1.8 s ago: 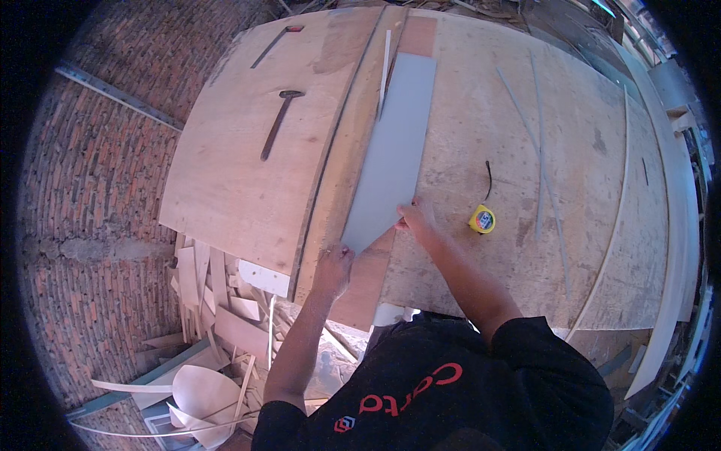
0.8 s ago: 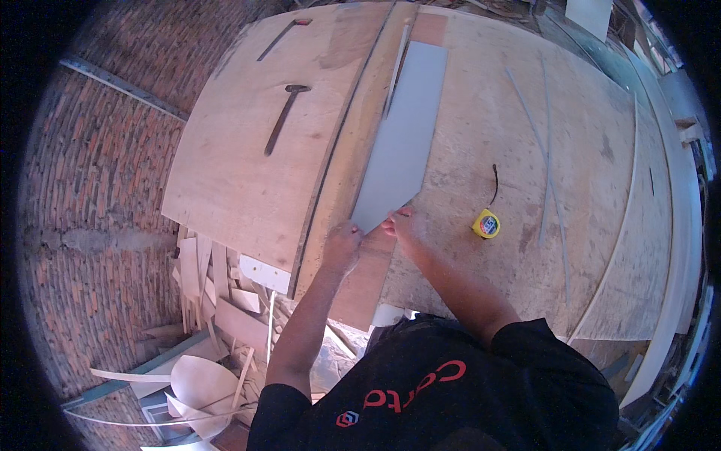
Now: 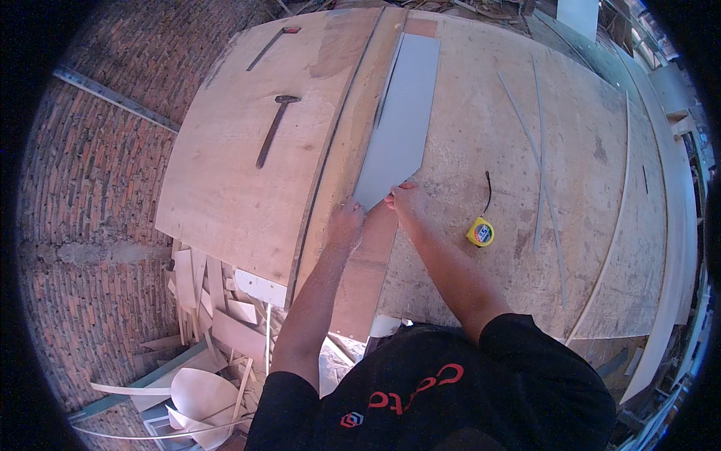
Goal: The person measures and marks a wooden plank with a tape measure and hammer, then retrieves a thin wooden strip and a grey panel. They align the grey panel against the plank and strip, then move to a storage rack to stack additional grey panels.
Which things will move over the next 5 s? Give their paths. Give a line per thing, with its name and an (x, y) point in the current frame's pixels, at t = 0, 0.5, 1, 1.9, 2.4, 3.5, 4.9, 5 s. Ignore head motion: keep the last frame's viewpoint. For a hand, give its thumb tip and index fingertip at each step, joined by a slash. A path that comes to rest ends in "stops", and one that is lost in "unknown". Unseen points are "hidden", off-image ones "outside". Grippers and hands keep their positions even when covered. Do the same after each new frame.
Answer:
grey panel with angled end: (400, 117) (403, 115) (407, 101) (412, 77) (416, 66) (420, 60) (508, 119) (508, 119)
left hand: (362, 218)/(361, 213) (352, 284)/(346, 272) (359, 321)/(350, 304) (358, 324)/(350, 309) (357, 329)/(349, 311) (356, 330)/(349, 315) (351, 312)/(350, 289) (350, 310)/(350, 289)
right hand: (392, 188)/(394, 188) (397, 173)/(398, 175) (405, 148)/(405, 151) (411, 117)/(411, 120) (416, 105)/(415, 108) (418, 95)/(416, 98) (504, 337)/(509, 341) (505, 338)/(509, 343)

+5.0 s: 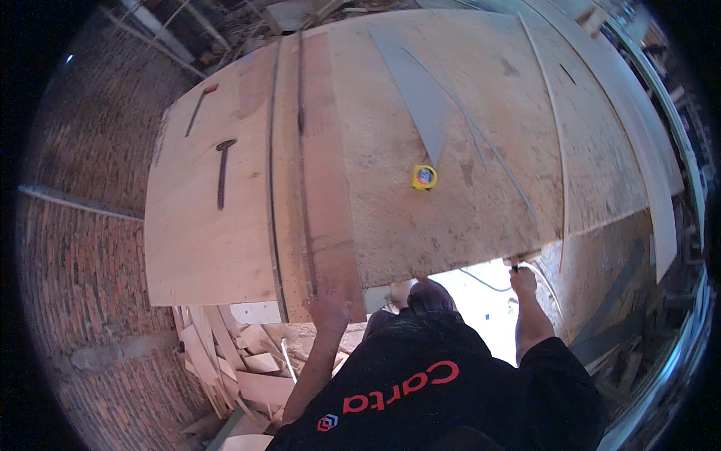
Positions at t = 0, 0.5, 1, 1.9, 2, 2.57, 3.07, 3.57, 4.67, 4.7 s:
thin grey offcut strip: hidden hidden hidden (300, 61) (307, 76) (460, 84) (453, 105) (460, 107) (456, 97) (456, 96)
long thin grey strip: (492, 152) (492, 152) (492, 152) (492, 152) (492, 152) (492, 152) (492, 152) (492, 152) (498, 170) (498, 172)
left hand: (345, 304)/(337, 285) (361, 302)/(342, 284) (359, 279)/(329, 259) (370, 297)/(333, 276) (368, 295)/(332, 274) (357, 265)/(329, 247) (354, 273)/(332, 253) (353, 301)/(327, 277) (354, 301)/(336, 287) (354, 301)/(335, 288)
right hand: (509, 272)/(516, 275) (539, 305)/(541, 302) (359, 56)/(363, 55) (297, 61)/(299, 66) (309, 50)/(307, 58) (483, 134)/(494, 128) (480, 158)/(487, 158) (477, 165)/(489, 158) (485, 167)/(487, 171) (486, 168)/(488, 172)

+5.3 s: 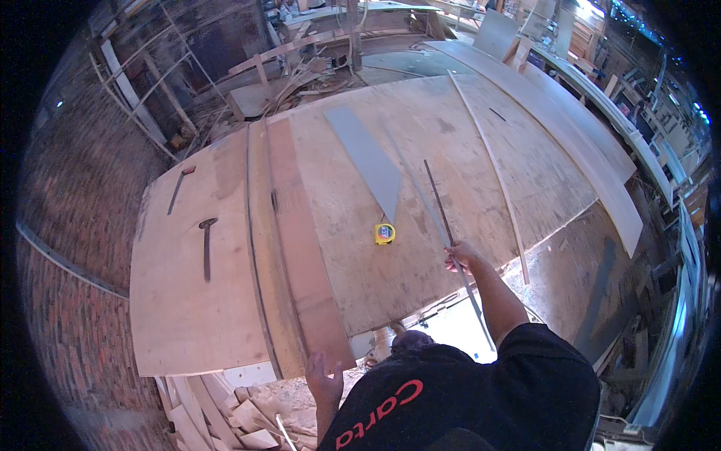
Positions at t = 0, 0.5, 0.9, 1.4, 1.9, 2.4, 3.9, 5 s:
grey panel with angled end: (367, 158) (367, 158) (367, 158) (367, 158) (361, 155) (422, 157) (588, 153) (619, 156)
thin grey offcut strip: (439, 205) (492, 189) (483, 216) (480, 211) (487, 257) (522, 262) (626, 268) (654, 271)
long thin grey strip: (454, 250) (497, 232) (499, 236) (496, 232) (502, 286) (519, 287) hidden hidden
thin grey strip: (419, 192) (458, 187) (463, 184) (473, 185) (491, 246) (513, 255) hidden hidden
long thin wooden strip: (496, 169) (496, 169) (496, 169) (487, 172) (500, 213) (552, 204) (658, 240) (653, 219)
left hand: (338, 366)/(321, 356) (357, 352)/(347, 347) (397, 258)/(387, 255) (383, 218)/(360, 214) (369, 192)/(368, 191) (436, 188)/(424, 178) (583, 196)/(579, 192) (610, 202)/(606, 197)
right hand: (444, 246)/(444, 252) (494, 249)/(496, 243) (511, 258)/(517, 258) (512, 262)/(520, 259) (517, 325)/(521, 333) (536, 337)/(535, 344) (617, 327)/(609, 332) (633, 292)/(627, 297)

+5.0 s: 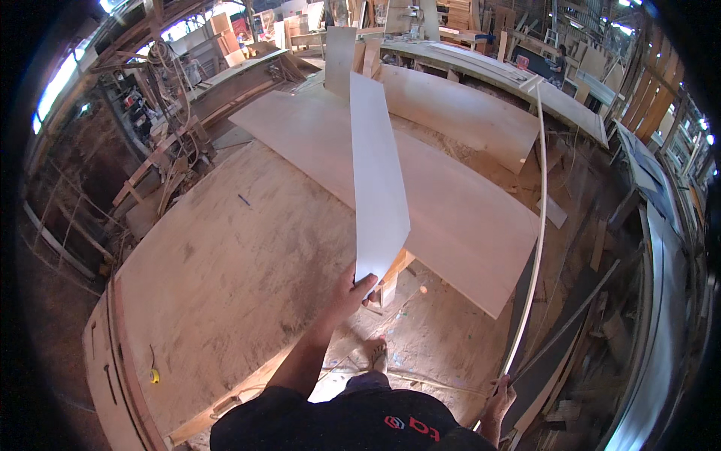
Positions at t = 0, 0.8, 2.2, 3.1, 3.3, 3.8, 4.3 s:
grey panel with angled end: (377, 180) (369, 196) (463, 205) hidden hidden hidden hidden
thin grey offcut strip: (563, 321) (467, 221) (491, 246) hidden hidden hidden hidden
long thin grey strip: hidden (468, 240) (497, 256) hidden hidden hidden hidden
thin grey strip: hidden (458, 211) (489, 242) hidden hidden hidden hidden
long thin wooden strip: (541, 231) (414, 183) (479, 225) hidden hidden hidden hidden
wide dark grey laminate sheet: (546, 366) (546, 366) (546, 366) (546, 366) (527, 380) (540, 381) (559, 380)
left hand: (375, 278)/(374, 267) (382, 255)/(379, 257) (470, 240)/(454, 247) (483, 345)/(484, 328) (483, 342)/(487, 323) (506, 344)/(495, 349) (535, 348)/(523, 366)
right hand: (508, 376)/(495, 385) (467, 275)/(468, 288) (524, 363)/(524, 364) (479, 420)/(464, 416) (472, 422)/(461, 414) (489, 421)/(489, 417) (501, 442)/(498, 435)

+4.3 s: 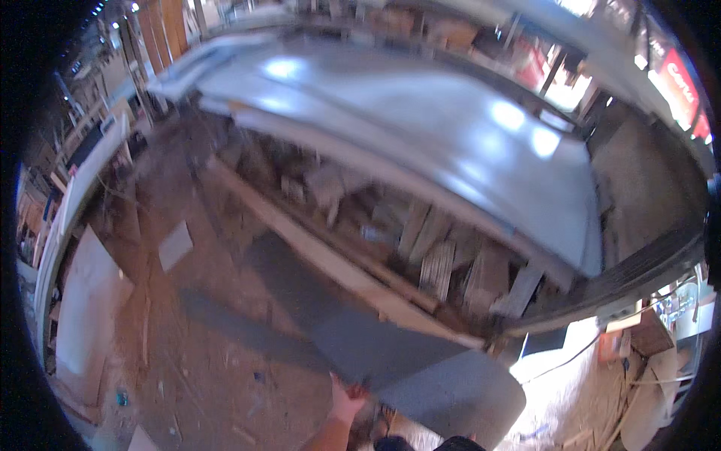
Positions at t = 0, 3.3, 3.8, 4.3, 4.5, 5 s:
wide dark grey laminate sheet: (389, 355) hidden hidden outside outside outside

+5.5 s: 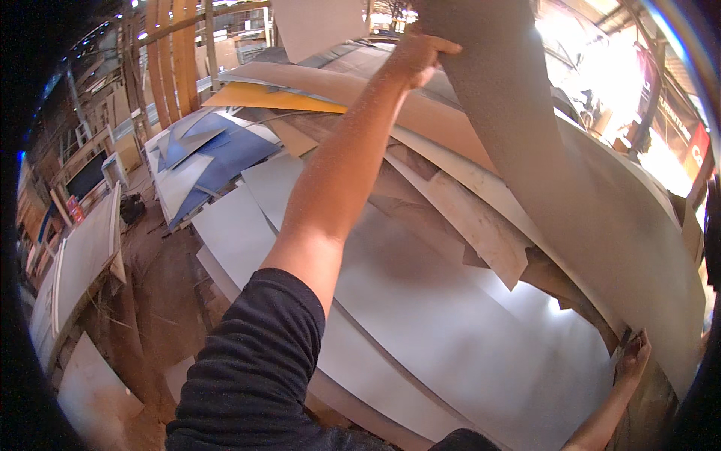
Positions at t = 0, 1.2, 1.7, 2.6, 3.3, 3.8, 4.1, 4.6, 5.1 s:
wide dark grey laminate sheet: (535, 158) (540, 148) (507, 131) (593, 215) hidden hidden hidden hidden hidden
left hand: (458, 56)/(459, 41) (420, 103)/(414, 103) (348, 221)/(347, 210) (270, 397)/(271, 395) (257, 361)/(259, 361) (291, 417)/(297, 409) (292, 430)/(306, 419) (298, 425)/(321, 422) (295, 432)/(315, 427)
right hand: (646, 333)/(643, 337) (656, 276)/(654, 273) (654, 254)/(649, 250) (578, 380)/(576, 369) outside outside outside outside outside

